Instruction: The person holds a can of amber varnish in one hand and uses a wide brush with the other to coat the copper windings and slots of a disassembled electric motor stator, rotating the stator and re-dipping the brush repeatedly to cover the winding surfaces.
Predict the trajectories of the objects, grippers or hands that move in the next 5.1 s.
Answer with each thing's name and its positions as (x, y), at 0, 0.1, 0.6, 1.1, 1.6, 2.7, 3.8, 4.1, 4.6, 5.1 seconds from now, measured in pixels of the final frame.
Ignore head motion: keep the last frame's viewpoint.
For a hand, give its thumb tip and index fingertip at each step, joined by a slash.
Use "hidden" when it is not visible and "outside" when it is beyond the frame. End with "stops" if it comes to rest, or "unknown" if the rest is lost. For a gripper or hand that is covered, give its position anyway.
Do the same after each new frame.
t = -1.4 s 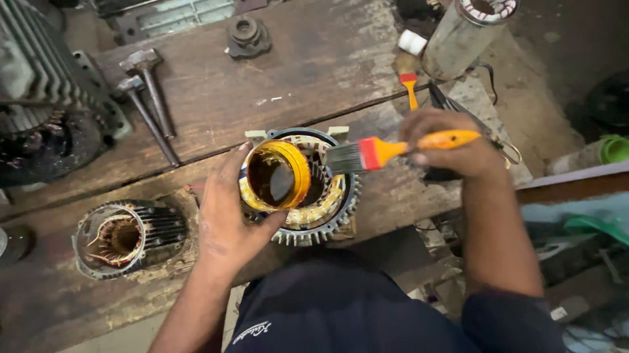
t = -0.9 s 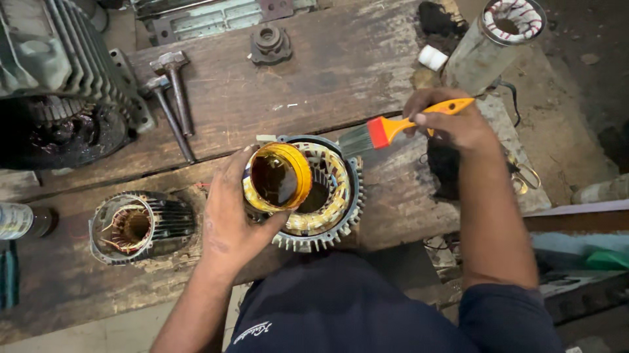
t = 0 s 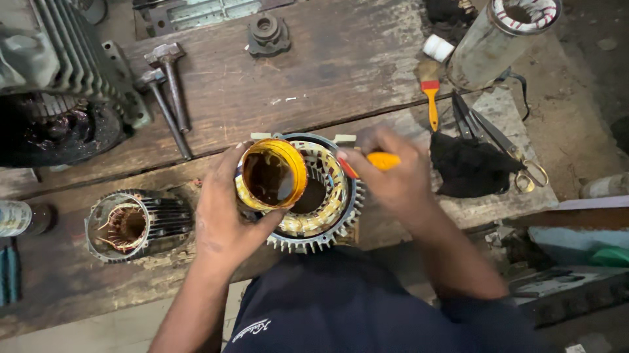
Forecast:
left hand: (280, 207)/(240, 147) (278, 207)/(240, 147) (275, 210)/(238, 153) (274, 207)/(231, 151) (257, 209)/(203, 156) (209, 197)/(167, 131) (208, 182)/(166, 126) (207, 186)/(168, 130) (207, 190)/(167, 134) (205, 196)/(164, 138)
right hand: (341, 153)/(365, 152) (357, 163)/(374, 170) (371, 161)/(378, 171) (355, 121)/(358, 124) (372, 83)/(378, 102) (256, 132)/(263, 123) (360, 126)/(358, 117) (361, 131)/(362, 124) (322, 145)/(322, 133) (284, 143)/(282, 133)

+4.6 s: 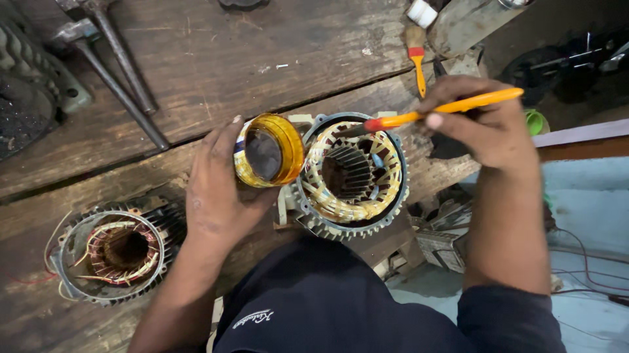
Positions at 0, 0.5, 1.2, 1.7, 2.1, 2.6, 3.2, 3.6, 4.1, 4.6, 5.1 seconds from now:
left hand: (276, 184)/(235, 121) (271, 191)/(229, 126) (268, 196)/(223, 127) (269, 193)/(225, 127) (267, 193)/(220, 129) (269, 192)/(227, 127) (268, 195)/(221, 128) (268, 199)/(222, 133) (268, 205)/(223, 145) (272, 213)/(228, 150) (272, 224)/(225, 165)
right hand: (432, 123)/(429, 110) (407, 124)/(405, 113) (397, 120)/(388, 113) (418, 98)/(412, 88) (394, 82)/(393, 80) (411, 108)/(411, 100) (419, 166)/(420, 153) (416, 142)/(417, 134) (400, 140)/(403, 137) (441, 148)/(451, 141) (343, 122)/(356, 107)

